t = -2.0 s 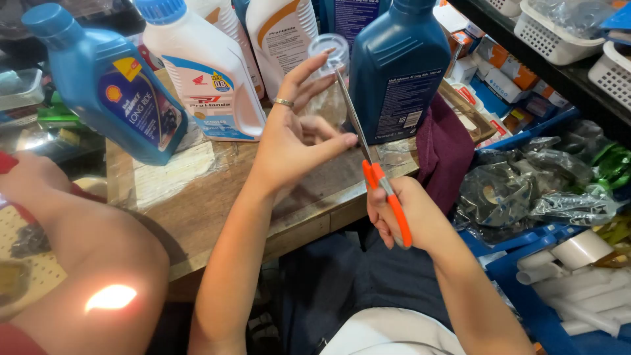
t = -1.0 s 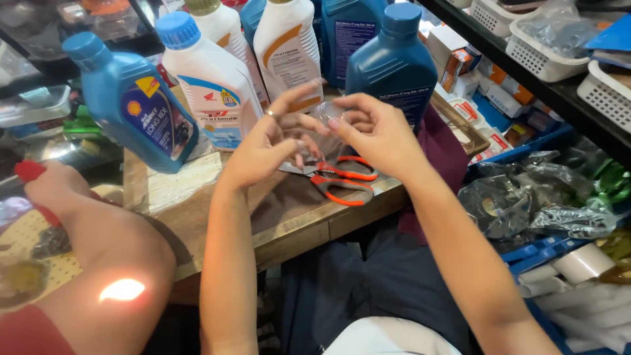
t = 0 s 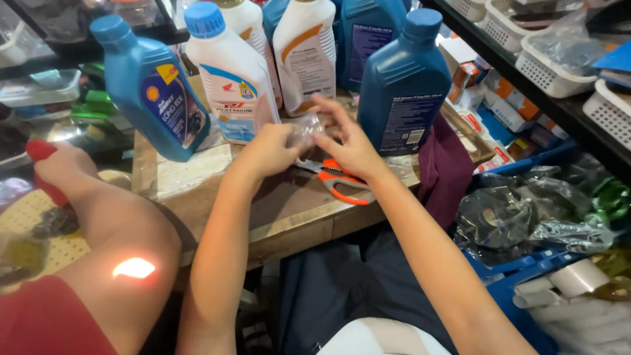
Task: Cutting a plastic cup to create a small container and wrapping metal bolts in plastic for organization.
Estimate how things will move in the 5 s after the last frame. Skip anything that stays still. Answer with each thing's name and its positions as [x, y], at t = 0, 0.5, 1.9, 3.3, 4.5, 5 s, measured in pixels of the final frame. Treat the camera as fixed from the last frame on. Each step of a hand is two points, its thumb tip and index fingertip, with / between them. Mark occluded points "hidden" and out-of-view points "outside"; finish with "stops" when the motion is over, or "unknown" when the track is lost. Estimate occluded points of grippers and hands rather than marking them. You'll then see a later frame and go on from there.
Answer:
clear plastic cup: [310, 130] [290, 129] [316, 124] [309, 123] [318, 129] [343, 109]
left hand: [306, 148]/[294, 147] [273, 140]/[277, 116] [340, 148]/[334, 153] [334, 139]/[326, 152] [344, 160]/[339, 136] [317, 170]/[326, 145]
right hand: [311, 137]/[313, 99] [317, 139]/[314, 112] [324, 131]/[312, 106] [326, 124]/[301, 103] [330, 125]/[318, 121] [363, 101]/[337, 82]

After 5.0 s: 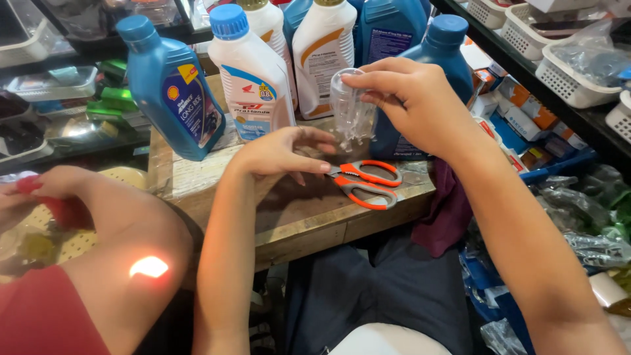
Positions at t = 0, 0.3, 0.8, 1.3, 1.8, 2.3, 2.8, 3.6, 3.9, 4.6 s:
clear plastic cup: [353, 106] [335, 128] [331, 122] [326, 118] [319, 117] [312, 133] [321, 131] [310, 135] [306, 136] [320, 135]
left hand: [324, 167]/[333, 143] [345, 169]/[317, 72] [349, 144]/[353, 144] [349, 145]/[344, 141] [338, 136]/[333, 143] [337, 140]/[336, 128] [339, 137]/[335, 132] [337, 135]/[327, 134] [336, 126]/[325, 134] [337, 136]/[329, 135]
right hand: [374, 99]/[347, 79] [353, 129]/[331, 111] [353, 122]/[334, 103] [342, 125]/[326, 105] [341, 126]/[322, 105] [329, 138]/[310, 123] [352, 126]/[322, 118] [349, 129]/[320, 128] [347, 143]/[314, 140] [364, 147]/[319, 134]

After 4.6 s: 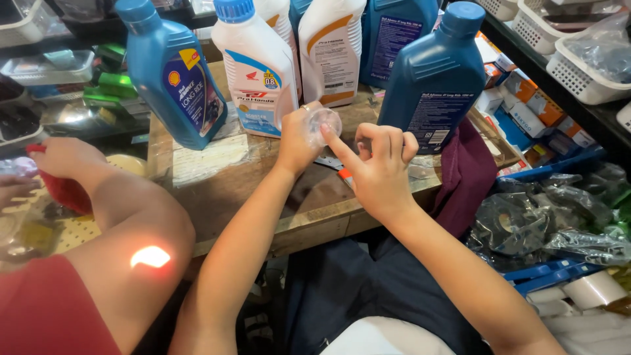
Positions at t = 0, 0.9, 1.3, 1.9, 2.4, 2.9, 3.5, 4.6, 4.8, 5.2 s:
clear plastic cup: [321, 127] [318, 130] [331, 135] [365, 138] [381, 139] [432, 129] [373, 141] [351, 131] [349, 135] [351, 138]
left hand: [338, 128]/[330, 127] [343, 133]/[336, 131] [350, 141]/[337, 136] [344, 159]/[332, 153] [313, 97]/[317, 106] [329, 120]/[325, 117] [337, 114]/[339, 102] [349, 128]/[351, 98] [343, 134]/[352, 111] [326, 125]/[328, 78]
right hand: [367, 139]/[321, 126] [361, 144]/[320, 130] [325, 157]/[339, 126] [382, 152]/[394, 121] [402, 150]/[399, 135] [477, 129]/[430, 137] [385, 157]/[400, 133] [365, 152]/[375, 138] [358, 149]/[365, 130] [368, 130]/[362, 121]

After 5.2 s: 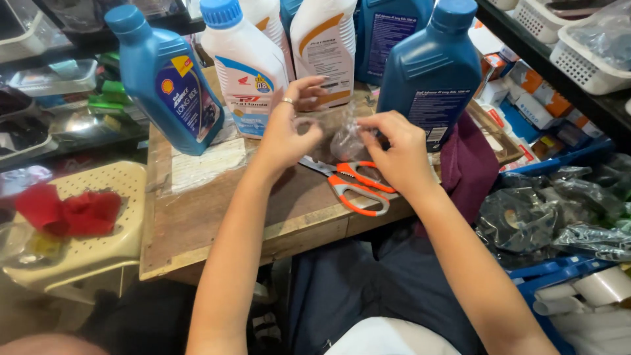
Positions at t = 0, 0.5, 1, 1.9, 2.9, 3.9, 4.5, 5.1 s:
clear plastic cup: [347, 138] [339, 145] [343, 137] [344, 136] [343, 132] [352, 125] [348, 127] [340, 136]
left hand: [322, 126]/[322, 79] [350, 161]/[345, 129] [353, 156]/[343, 144] [359, 159]/[353, 113] [358, 144]/[361, 124] [367, 144]/[360, 110] [356, 134]/[354, 115] [340, 132]/[344, 125]
right hand: [364, 130]/[357, 121] [366, 142]/[378, 93] [367, 164]/[360, 145] [359, 148]/[378, 134] [359, 144]/[356, 139] [361, 142]/[356, 143] [355, 146]/[354, 145] [358, 149]/[355, 138]

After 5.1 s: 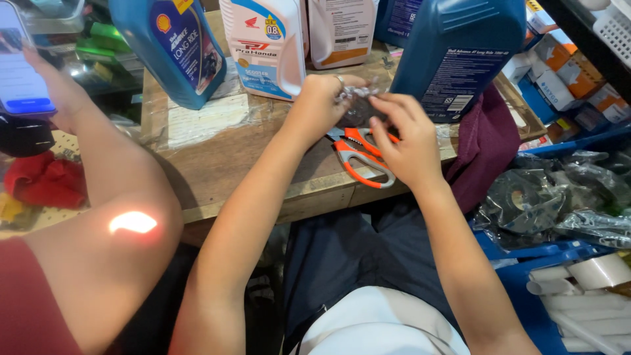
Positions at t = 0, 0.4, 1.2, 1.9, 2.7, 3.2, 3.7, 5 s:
clear plastic cup: [356, 103] [357, 99] [353, 95] [371, 100] [370, 94] [362, 94] [419, 89] [378, 114]
left hand: [355, 98]/[360, 90] [356, 96]/[365, 82] [364, 100]/[359, 67] [382, 159]/[382, 50] [383, 121]/[359, 38] [372, 98]/[347, 30] [351, 97]/[366, 39] [401, 174]/[410, 81]
right hand: [375, 118]/[373, 105] [406, 105]/[398, 106] [379, 122]/[376, 109] [384, 123]/[387, 121] [361, 143]/[372, 118] [369, 132]/[372, 121] [409, 114]/[404, 110] [365, 128]/[378, 134]

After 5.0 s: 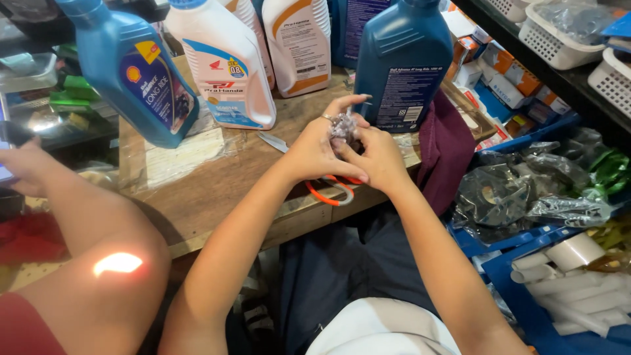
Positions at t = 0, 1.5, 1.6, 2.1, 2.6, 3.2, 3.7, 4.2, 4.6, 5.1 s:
clear plastic cup: [343, 131] [324, 130] [319, 129] [320, 131] [322, 140] [327, 130] [326, 128] [328, 132] [334, 133] [339, 122]
left hand: [371, 184]/[366, 98] [324, 109]/[317, 71] [325, 105]/[310, 70] [309, 87]/[289, 67] [295, 76]/[302, 83] [318, 88]/[317, 97] [307, 100]/[309, 119] [316, 102]/[311, 118] [325, 102]/[332, 121] [325, 100]/[314, 124]
right hand: [333, 145]/[347, 148] [324, 164]/[340, 133] [323, 164]/[336, 136] [327, 159]/[337, 130] [325, 156]/[333, 125] [343, 130]/[332, 115] [343, 139]/[323, 118] [333, 141]/[332, 125] [337, 142]/[330, 135] [331, 145]/[353, 95]

